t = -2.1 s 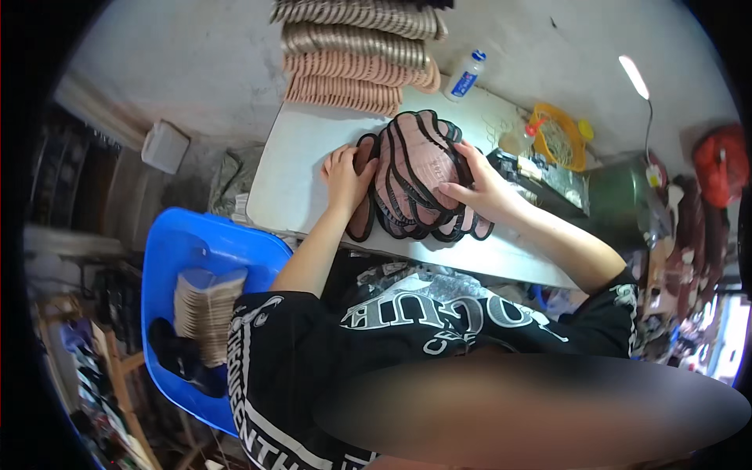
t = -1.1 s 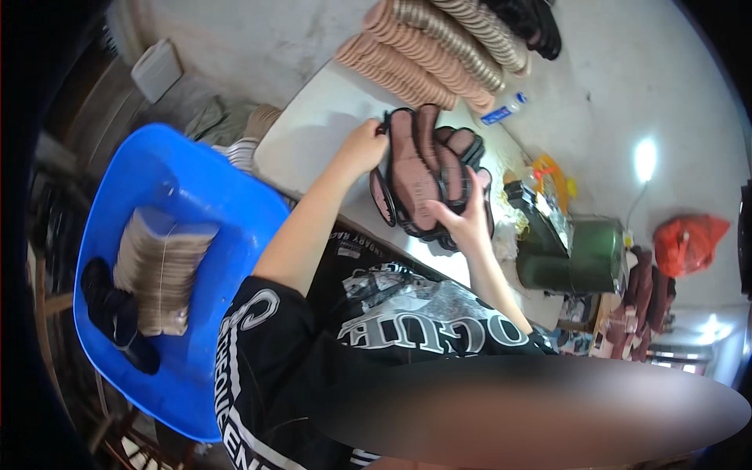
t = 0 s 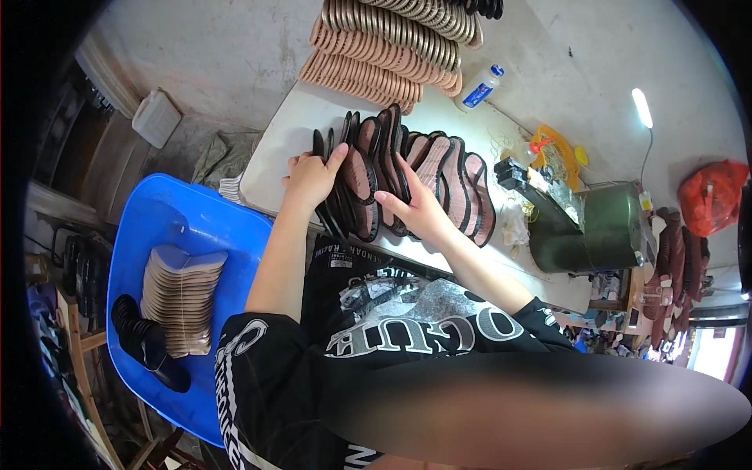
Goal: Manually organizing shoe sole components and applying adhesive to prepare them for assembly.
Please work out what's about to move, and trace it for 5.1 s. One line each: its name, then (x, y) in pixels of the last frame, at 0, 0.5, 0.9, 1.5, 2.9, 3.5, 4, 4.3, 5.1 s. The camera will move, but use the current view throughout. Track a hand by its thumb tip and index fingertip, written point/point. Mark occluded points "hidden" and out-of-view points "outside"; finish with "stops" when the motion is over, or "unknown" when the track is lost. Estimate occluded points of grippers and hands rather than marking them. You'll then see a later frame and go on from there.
stack of black-edged pink insoles: (394, 176) (394, 180) (386, 182) (384, 185) (397, 181) (394, 180) (390, 175) (384, 172) (378, 169)
left hand: (345, 150)/(317, 167) (360, 160)/(327, 159) (340, 156)/(317, 145) (369, 157)/(319, 153) (369, 164)/(322, 143) (378, 170)/(334, 113) (363, 166)/(331, 116) (361, 167)/(353, 114) (380, 145)/(374, 120)
right hand: (377, 202)/(399, 157) (382, 212)/(395, 167) (375, 213)/(397, 166) (377, 206)/(387, 168) (355, 219)/(371, 174) (398, 199)/(423, 166) (407, 171)/(401, 178) (386, 190)/(402, 171) (374, 209)/(395, 167)

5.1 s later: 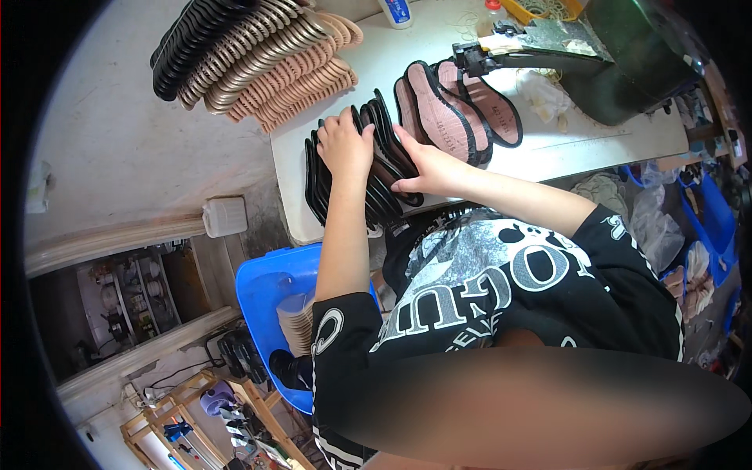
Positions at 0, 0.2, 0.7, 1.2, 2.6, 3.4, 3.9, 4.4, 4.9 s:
stack of black-edged pink insoles: (382, 147) (383, 148) (400, 153) (385, 156) (382, 158) (386, 152) (373, 157) (402, 173) (394, 163)
left hand: (369, 125)/(347, 111) (373, 119)/(356, 105) (398, 143)/(409, 121) (420, 121)/(386, 119) (397, 120)/(370, 99) (434, 121)/(402, 87) (298, 159)/(294, 164) (347, 181)/(338, 181) (367, 188)/(343, 166)
right hand: (399, 185)/(393, 133) (397, 186)/(397, 139) (457, 142)/(477, 107) (424, 127)/(414, 117) (419, 157)/(431, 107) (450, 128)/(452, 107) (401, 131)/(426, 120) (423, 142)/(446, 121) (425, 160)/(421, 132)

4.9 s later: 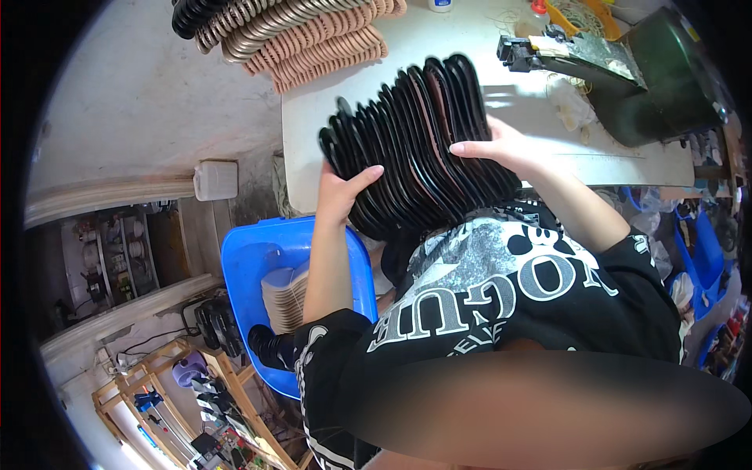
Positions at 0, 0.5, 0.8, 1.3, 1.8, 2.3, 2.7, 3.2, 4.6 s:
stack of black-edged pink insoles: (414, 147) (399, 130) (406, 145) (407, 142) (407, 144) (419, 142) (421, 136) (421, 161) (420, 164)
left hand: (381, 169)/(357, 141) (376, 177)/(333, 128) (373, 174)/(332, 128) (358, 141)/(356, 137) (335, 150)/(334, 128) (373, 158)/(344, 117) (382, 194)/(309, 118) (405, 197)/(328, 129) (438, 119)/(390, 99)
right hand: (452, 148)/(448, 119) (456, 163)/(463, 99) (461, 172)/(463, 107) (445, 137)/(476, 124) (453, 131)/(461, 124) (454, 120)/(454, 115) (491, 138)/(493, 72) (472, 176)/(480, 99) (456, 182)/(444, 217)

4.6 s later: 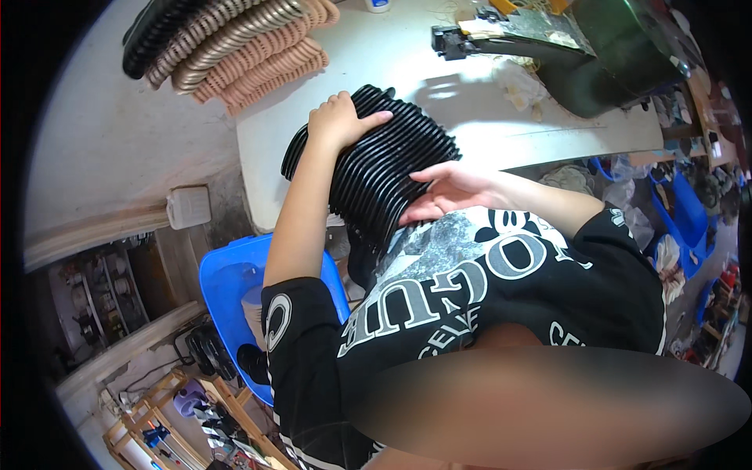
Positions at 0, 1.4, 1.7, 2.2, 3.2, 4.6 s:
stack of black-edged pink insoles: (376, 164) (404, 178) (403, 177) (404, 173) (405, 179) (411, 167)
pale rubber band: hidden hidden hidden (470, 63) (418, 70) (420, 103)
left hand: (389, 119)/(342, 106) (423, 137)/(381, 109) (423, 137)/(381, 108) (425, 136)/(382, 110) (432, 139)/(387, 108) (422, 93)/(426, 91)
right hand: (411, 178)/(405, 213) (472, 71)/(473, 68) (457, 77)/(460, 74) (477, 66)/(478, 57) (421, 73)/(423, 73) (412, 116)/(408, 99)

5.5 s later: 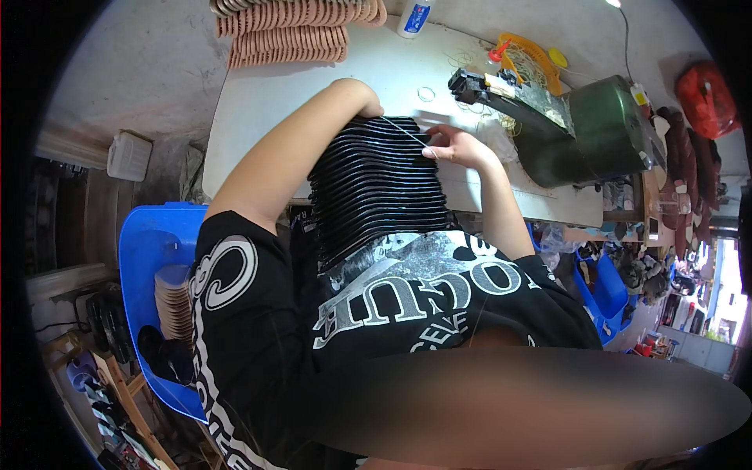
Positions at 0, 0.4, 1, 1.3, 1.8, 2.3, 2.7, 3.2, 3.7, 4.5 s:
stack of black-edged pink insoles: (378, 186) (355, 190) (337, 141) (355, 169) (355, 166) (356, 133) (348, 134) (333, 138) (353, 131) (335, 146)
pale rubber band: (405, 132) (392, 164) (345, 111) (358, 153) (353, 166) (356, 139) (346, 164) (330, 164) (347, 161) (328, 141)
left hand: (380, 112)/(361, 110) (347, 120)/(322, 127) (290, 109)/(290, 132) (294, 152)/(284, 165) (285, 154)/(275, 171) (310, 118)/(299, 109) (310, 163)/(295, 83) (299, 144)/(294, 97) (326, 122)/(303, 76) (309, 194)/(278, 157)
right hand: (420, 156)/(427, 137) (435, 215)/(432, 190) (401, 117)/(420, 103) (414, 176)/(417, 159) (418, 176)/(429, 188) (401, 117)/(403, 106) (408, 140)/(440, 65) (388, 155)/(382, 93) (405, 142)/(432, 74) (386, 125)/(404, 131)

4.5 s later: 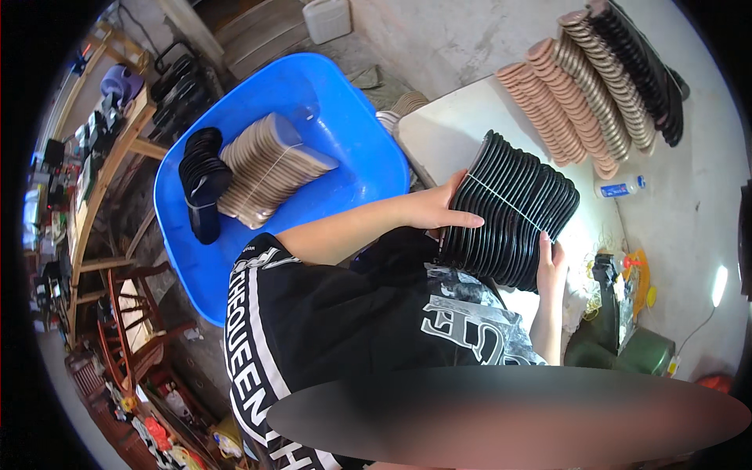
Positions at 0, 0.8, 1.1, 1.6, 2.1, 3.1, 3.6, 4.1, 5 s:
stack of black-edged pink insoles: (508, 211) (333, 217) stops
bundle of gold-edged insoles: (270, 168) (270, 168) (270, 168) (270, 168) (267, 167) (282, 147) (279, 147) (275, 141) hidden
pale rubber band: (505, 202) (324, 200) (321, 206) stops
left hand: (480, 225)/(471, 172) (284, 222)/(304, 235) (277, 231)/(290, 241) (232, 201)/(222, 225) (222, 195)/(236, 197) (244, 180)/(263, 163) (259, 159)/(278, 141) (258, 144)/(276, 127) unknown
right hand: (543, 235)/(543, 249) (359, 207)/(363, 178) (364, 206)/(367, 178) (406, 195)/(404, 171) (463, 206)/(459, 196) (471, 208)/(466, 203) (475, 205)/(470, 201) (472, 208)/(466, 206) (464, 211)/(458, 208)

